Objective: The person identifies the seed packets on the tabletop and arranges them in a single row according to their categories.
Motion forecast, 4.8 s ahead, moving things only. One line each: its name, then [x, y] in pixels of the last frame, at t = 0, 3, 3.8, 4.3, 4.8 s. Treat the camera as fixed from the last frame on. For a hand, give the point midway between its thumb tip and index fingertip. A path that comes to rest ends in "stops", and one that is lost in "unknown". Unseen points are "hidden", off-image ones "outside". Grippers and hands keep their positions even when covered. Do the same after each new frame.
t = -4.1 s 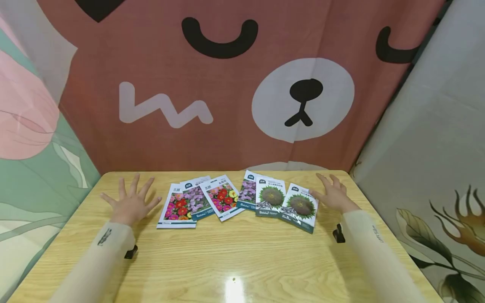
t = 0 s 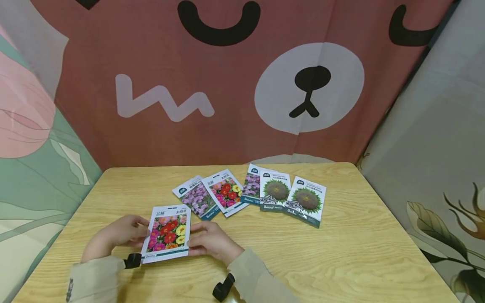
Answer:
red and yellow flower seed packet: [167, 233] [145, 252] stops
right hand: [189, 237] [173, 256] [202, 217] [225, 201] [240, 184]

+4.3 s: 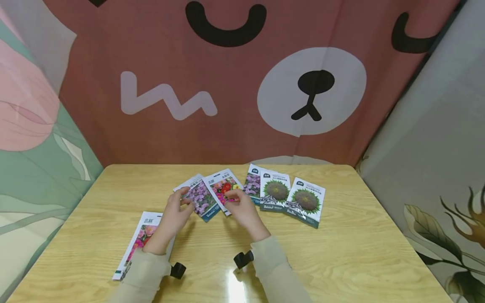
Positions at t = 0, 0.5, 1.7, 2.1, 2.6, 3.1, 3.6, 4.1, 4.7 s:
red and yellow flower seed packet: [225, 189] [226, 192] [224, 190] [222, 190] [217, 186] [219, 190] [214, 205] [201, 222] [194, 240]
left hand: [193, 195] [210, 200] [218, 207] [214, 205] [207, 203] [202, 202] [194, 199] [185, 205] [181, 219]
right hand: [226, 199] [241, 183] [231, 186] [234, 184] [234, 185] [238, 184] [233, 198] [222, 215] [216, 234]

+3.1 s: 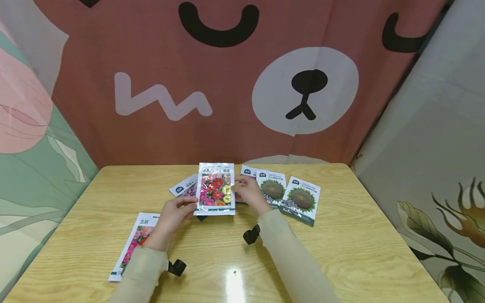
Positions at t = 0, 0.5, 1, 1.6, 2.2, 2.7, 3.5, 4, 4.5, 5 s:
red and yellow flower seed packet: [215, 189] [210, 204] [197, 222] [190, 239] [187, 247] stops
left hand: [198, 202] [190, 199] [181, 205] [177, 219] [174, 226] [172, 227] [170, 230] [170, 224] [175, 203] [179, 192]
right hand: [234, 183] [229, 197] [218, 215] [212, 233] [210, 241] [209, 241] [207, 240] [208, 241] [208, 240] [213, 223]

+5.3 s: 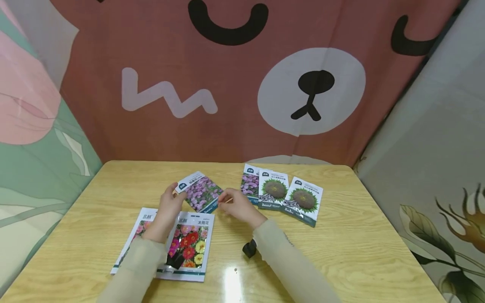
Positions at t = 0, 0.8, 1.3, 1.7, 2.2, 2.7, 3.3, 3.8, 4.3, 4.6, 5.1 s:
purple flower seed packet: [201, 193] [201, 193] [203, 190] [203, 184] [207, 182] [214, 191] [220, 205] [222, 224] [224, 236] [224, 242] [224, 247]
left hand: [183, 189] [188, 192] [190, 192] [194, 191] [194, 190] [198, 193] [205, 206] [207, 215] [207, 226] [208, 232] [208, 237]
right hand: [220, 204] [222, 189] [222, 191] [222, 191] [225, 188] [234, 187] [242, 194] [245, 209] [247, 222] [248, 228] [248, 233]

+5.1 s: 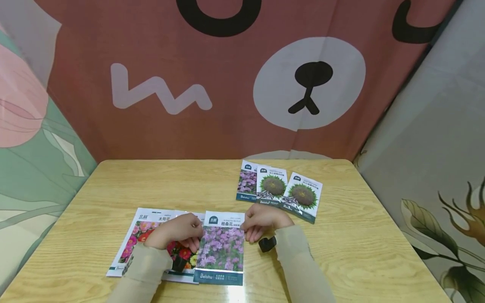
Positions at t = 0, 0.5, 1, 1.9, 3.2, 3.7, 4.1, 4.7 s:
left hand: [205, 237] [204, 237] [204, 237] [205, 238] [218, 198] [227, 190] [237, 192] [238, 193]
right hand: [245, 232] [245, 230] [246, 231] [247, 232] [250, 204] [248, 195] [246, 194] [249, 197]

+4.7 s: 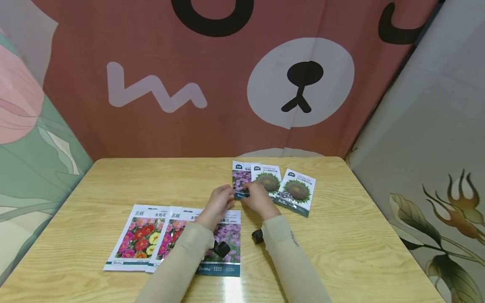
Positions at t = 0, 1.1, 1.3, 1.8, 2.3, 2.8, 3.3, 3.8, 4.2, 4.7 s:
purple flower seed packet: [242, 180] [241, 178] [241, 176] [235, 179] [246, 181] [252, 192] [252, 207] [255, 221] [255, 232] [256, 237]
left hand: [233, 189] [236, 189] [234, 190] [227, 190] [231, 193] [235, 208] [236, 221] [238, 233] [238, 240] [237, 240]
right hand: [244, 193] [240, 195] [241, 194] [245, 190] [261, 180] [273, 179] [271, 185] [273, 197] [274, 206] [274, 210]

